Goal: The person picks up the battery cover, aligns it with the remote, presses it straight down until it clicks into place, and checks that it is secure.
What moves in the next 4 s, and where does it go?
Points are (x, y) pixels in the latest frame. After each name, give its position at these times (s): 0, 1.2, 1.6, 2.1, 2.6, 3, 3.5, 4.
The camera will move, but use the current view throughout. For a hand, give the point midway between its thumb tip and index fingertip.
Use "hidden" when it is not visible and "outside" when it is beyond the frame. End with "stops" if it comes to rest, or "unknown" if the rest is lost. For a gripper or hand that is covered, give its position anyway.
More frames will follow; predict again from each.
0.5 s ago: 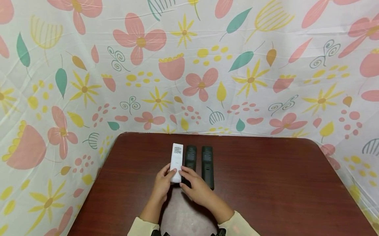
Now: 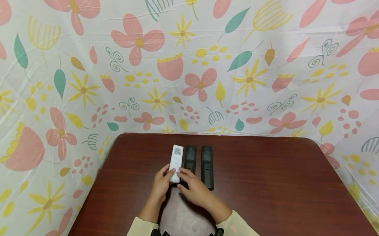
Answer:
right hand: (183, 179) (181, 178) (180, 180) (180, 180) (179, 180) (179, 180) (179, 177) (184, 170)

